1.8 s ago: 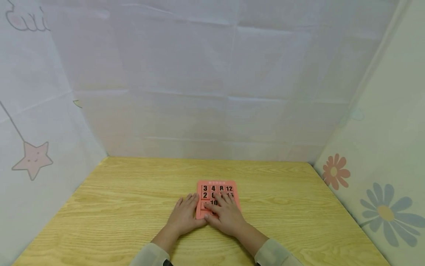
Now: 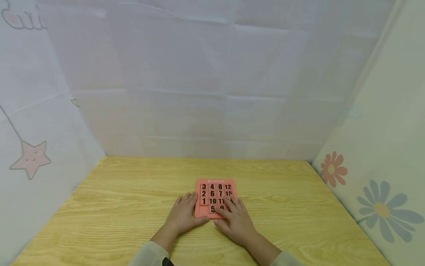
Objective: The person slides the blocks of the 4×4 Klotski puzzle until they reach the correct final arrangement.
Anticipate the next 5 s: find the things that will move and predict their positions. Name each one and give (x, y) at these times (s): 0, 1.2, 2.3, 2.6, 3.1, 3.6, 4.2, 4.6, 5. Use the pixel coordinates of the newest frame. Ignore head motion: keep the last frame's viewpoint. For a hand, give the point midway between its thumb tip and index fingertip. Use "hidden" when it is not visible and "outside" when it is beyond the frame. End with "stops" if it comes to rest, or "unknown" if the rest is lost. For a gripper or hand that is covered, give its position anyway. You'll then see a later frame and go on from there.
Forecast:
pink number 5 tile: (212, 209) (212, 209) (212, 209) (211, 209) (205, 210) stops
right hand: (210, 214) (209, 215) (206, 213) (205, 214) (199, 214) (197, 213) (215, 211) (215, 213) (211, 213)

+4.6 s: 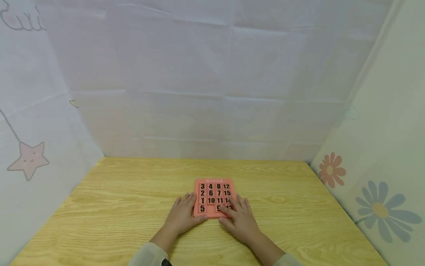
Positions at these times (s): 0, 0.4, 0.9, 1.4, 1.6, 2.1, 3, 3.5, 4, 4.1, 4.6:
right hand: (214, 214) (210, 214) (206, 215) (212, 213) (218, 213) (224, 213) (217, 213) (214, 213) (219, 207) (220, 204) unknown

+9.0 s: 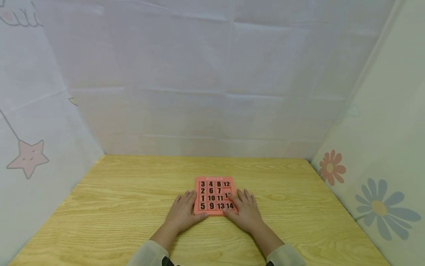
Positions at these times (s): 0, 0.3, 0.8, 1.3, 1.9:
right hand: (220, 202) (220, 204) (221, 202) (222, 192) unknown

